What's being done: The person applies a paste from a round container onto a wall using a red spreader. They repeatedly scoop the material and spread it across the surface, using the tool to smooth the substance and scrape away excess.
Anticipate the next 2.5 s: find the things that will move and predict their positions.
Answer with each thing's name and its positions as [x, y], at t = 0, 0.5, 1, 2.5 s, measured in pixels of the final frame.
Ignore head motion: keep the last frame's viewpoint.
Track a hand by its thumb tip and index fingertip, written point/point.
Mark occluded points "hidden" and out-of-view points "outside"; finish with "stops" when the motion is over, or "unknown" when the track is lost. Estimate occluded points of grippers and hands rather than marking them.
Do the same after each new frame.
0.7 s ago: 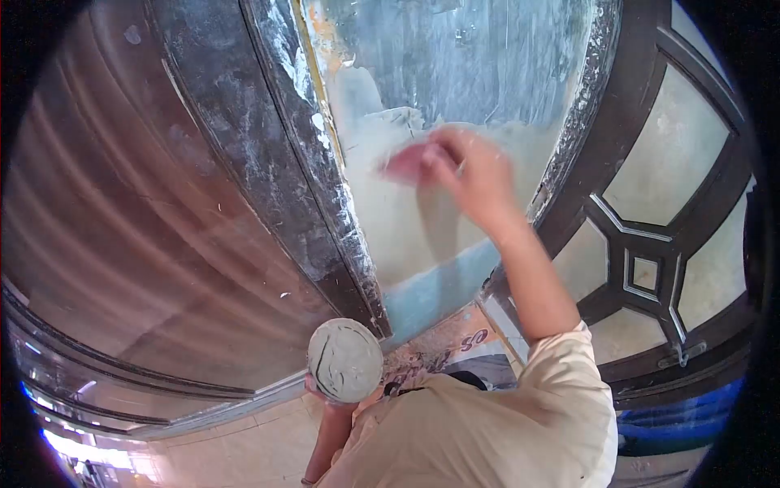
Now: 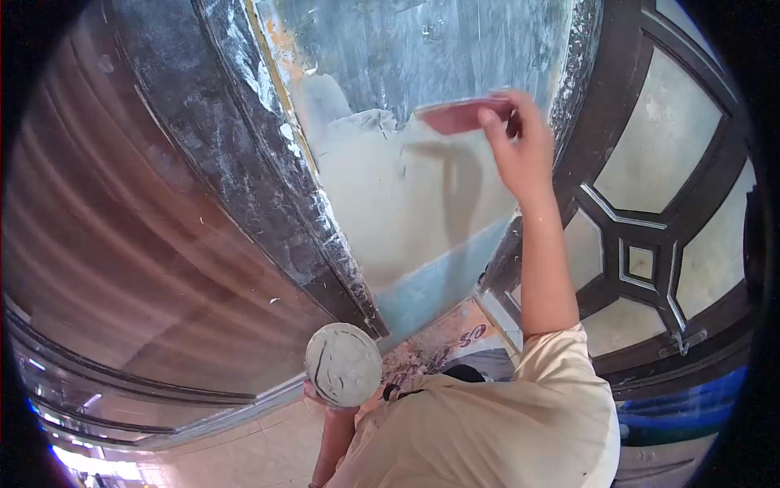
red plastic spreader: [463, 116] [452, 163] [519, 170] [529, 152]
round container of paste: [344, 366] [362, 361] [395, 353] [486, 293]
left hand: [298, 384]/[326, 341] [316, 381]/[343, 337] [351, 376]/[370, 328] [460, 307]/[464, 272]
right hand: [476, 126]/[480, 111] [468, 161]/[470, 150] [529, 166]/[529, 166] [541, 155]/[535, 156]

